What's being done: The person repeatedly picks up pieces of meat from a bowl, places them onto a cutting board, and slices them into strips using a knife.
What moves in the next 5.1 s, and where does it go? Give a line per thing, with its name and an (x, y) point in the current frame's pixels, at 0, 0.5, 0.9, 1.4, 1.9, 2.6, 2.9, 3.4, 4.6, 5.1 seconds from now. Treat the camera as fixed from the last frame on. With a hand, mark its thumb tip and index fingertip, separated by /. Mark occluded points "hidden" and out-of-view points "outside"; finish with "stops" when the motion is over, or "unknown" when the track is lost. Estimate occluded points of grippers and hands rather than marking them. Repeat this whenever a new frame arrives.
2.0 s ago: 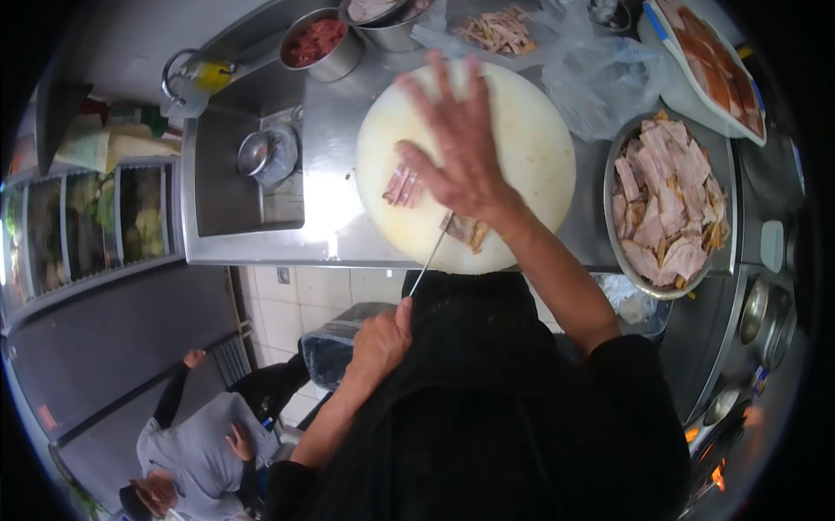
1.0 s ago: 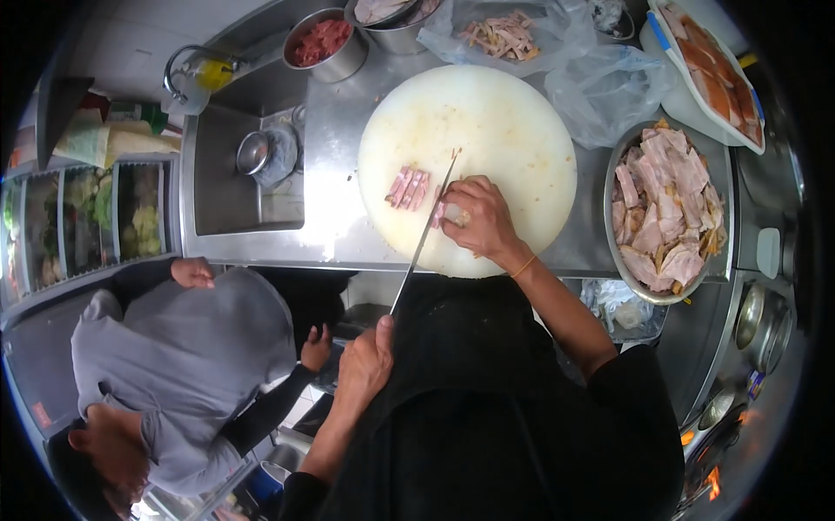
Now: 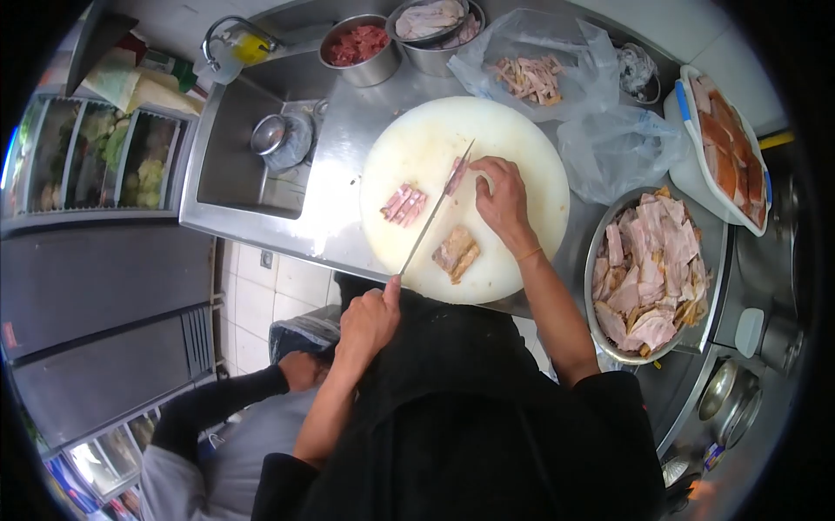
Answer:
yellow-handled knife: (420, 238) (394, 262) (382, 281) (382, 277) (379, 245) (401, 280) (395, 294) (420, 265) (378, 295) (395, 262)
browned chunk of pork: (457, 253) (457, 253) (457, 253) (457, 253) (455, 251) (452, 250) (453, 249) (453, 247) (440, 266) (440, 266)
left hand: (394, 278)/(382, 307) (359, 311)/(342, 329) (349, 325)/(332, 346) (344, 309)/(343, 344) (345, 285)/(341, 314) (362, 316)/(352, 334) (354, 332)/(340, 349) (387, 299)/(368, 322) (341, 334)/(328, 357) (362, 295)/(349, 322)
right hand: (483, 180)/(474, 168) (492, 192)/(486, 180) (355, 172)/(357, 120) (444, 189)/(443, 175) (418, 229)/(425, 208) (451, 248)/(464, 230) (452, 247)/(463, 230) (448, 248)/(459, 232) (434, 241)/(443, 224) (438, 228)/(447, 217)

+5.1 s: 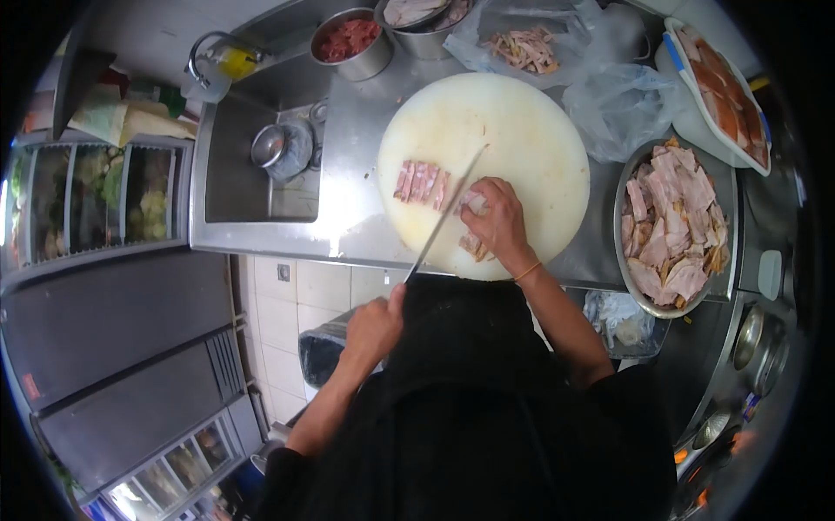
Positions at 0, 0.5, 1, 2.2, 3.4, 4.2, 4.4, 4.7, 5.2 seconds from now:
yellow-handled knife: (427, 247) (423, 260) (432, 267) (421, 251) (412, 252) (424, 267) (427, 278) (418, 287) (445, 250)
browned chunk of pork: (475, 245) (482, 233) (478, 220) (475, 226) (475, 226) (478, 228) stops
left hand: (398, 285)/(387, 317) (398, 292)/(386, 321) (402, 304)/(391, 328) (391, 289)/(383, 320) (383, 292)/(378, 324) (389, 307)/(381, 332) (392, 314)/(377, 336) (381, 323)/(364, 342) (411, 281)/(394, 312)
right hand: (464, 206)/(472, 193) (488, 239)/(493, 212) (475, 232)/(484, 203) (463, 215)/(467, 198) (488, 174)/(490, 163) (489, 229)/(497, 213) (487, 232)/(493, 217) (488, 228)/(491, 216) (480, 226)/(488, 222)

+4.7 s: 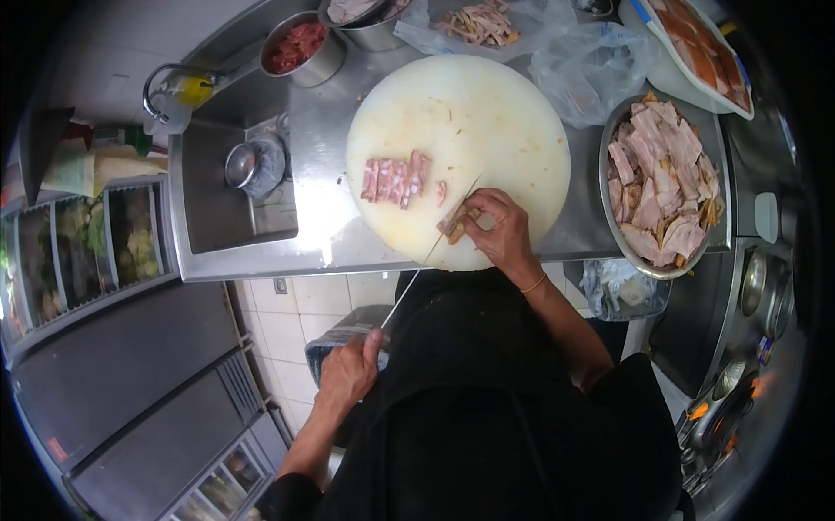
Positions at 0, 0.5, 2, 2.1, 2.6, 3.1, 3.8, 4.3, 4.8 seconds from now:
yellow-handled knife: (407, 288) (429, 246) (409, 259) (407, 262) (399, 275) (396, 256) (420, 286) (415, 293) (420, 255)
left hand: (376, 331)/(364, 351) (399, 284)/(389, 317) (384, 300)/(377, 334) (386, 304)/(379, 336) (375, 322)/(368, 353) (375, 294)/(371, 325) (389, 333)/(379, 353) (387, 335)/(377, 361) (390, 293)/(389, 331)
right hand: (469, 217)/(470, 204) (460, 217)/(468, 211) (445, 208)/(445, 186) (442, 210)/(442, 189) (446, 191)/(446, 172) (475, 227)/(467, 203) (470, 223)/(477, 203) (470, 219)/(473, 197) (477, 224)/(479, 214)

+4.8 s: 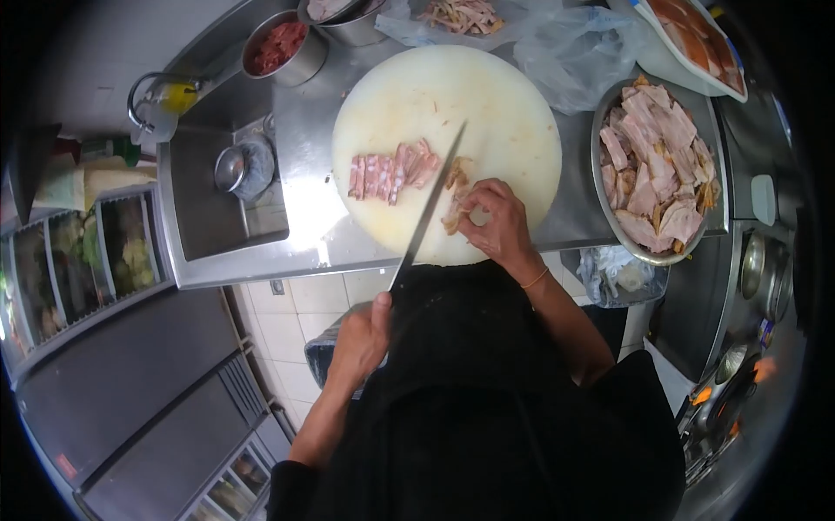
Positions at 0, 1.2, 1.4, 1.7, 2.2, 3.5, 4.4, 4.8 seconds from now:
yellow-handled knife: (411, 251) (401, 263) (418, 271) (413, 272) (411, 273) (414, 274) (412, 275) (424, 259)
left hand: (382, 292)/(383, 330) (375, 314)/(376, 332) (384, 321)/(379, 341) (380, 314)/(371, 335) (378, 325)/(368, 345) (381, 322)/(373, 334) (378, 324)/(373, 344) (400, 296)/(390, 333)
right hand: (467, 217)/(469, 207) (470, 224)/(474, 198) (487, 224)/(490, 203) (494, 218)/(497, 202) (494, 229)/(498, 215) (474, 198)/(478, 189) (472, 202)/(475, 196) (469, 199)/(471, 194)

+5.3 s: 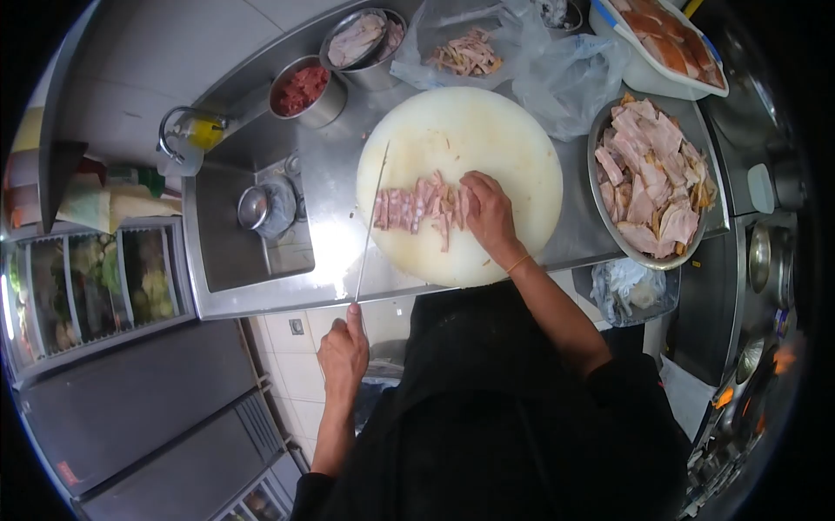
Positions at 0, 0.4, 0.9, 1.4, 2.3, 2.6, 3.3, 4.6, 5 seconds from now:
yellow-handled knife: (364, 258) (393, 281) (401, 297) (437, 201) (403, 216) (404, 222) (381, 262) (416, 274) (420, 296)
bunch of pork strips: (420, 206) (434, 207) (423, 204) (463, 95) (481, 51) (481, 51) (481, 51) hidden hidden
pink slab of pork: hidden hidden hidden hidden hidden (653, 136) (484, 179) (444, 229) (443, 227)
left hand: (353, 306)/(352, 336) (374, 313)/(383, 354) (377, 310)/(384, 350) (414, 208)/(423, 262) (380, 249)/(405, 288) (379, 255)/(404, 293) (370, 303)/(382, 342) (399, 312)/(400, 341) (405, 342)/(402, 366)
right hand: (468, 192)/(467, 181) (423, 218)/(462, 177) (413, 214)/(416, 191) (452, 101)/(456, 77) (624, 127)/(623, 100) (656, 159)/(654, 129) (493, 187)/(489, 169) (446, 234)/(442, 216) (448, 233)/(445, 217)

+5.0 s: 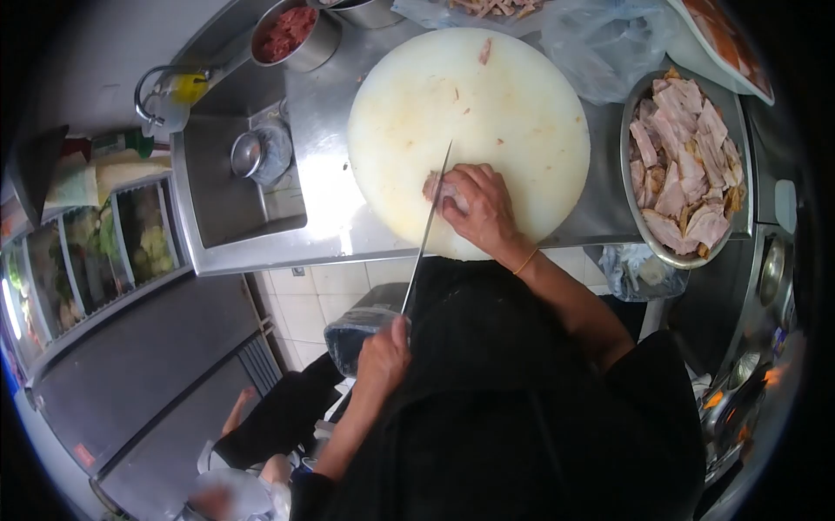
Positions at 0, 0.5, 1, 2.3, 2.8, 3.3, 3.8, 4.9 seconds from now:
yellow-handled knife: (417, 264) (417, 281) (419, 289) (441, 248) (431, 283) (429, 290) (441, 236) (401, 272)
pink slab of pork: (446, 193) (445, 192) (449, 186) (452, 184) (457, 183) (460, 182) (457, 169) (439, 163)
left hand: (398, 317)/(396, 337) (397, 335)/(397, 356) (400, 337)/(398, 358) (418, 303)/(414, 326) (410, 340)/(405, 358) (402, 343)/(396, 364) (411, 283)/(406, 317) (375, 282)/(380, 322)
right hand: (451, 199)/(449, 181) (462, 198)/(456, 182) (466, 197)/(462, 183) (475, 208)/(472, 193) (479, 211)/(479, 197) (485, 210)/(484, 199) (485, 204)/(482, 188) (421, 168)/(442, 141)

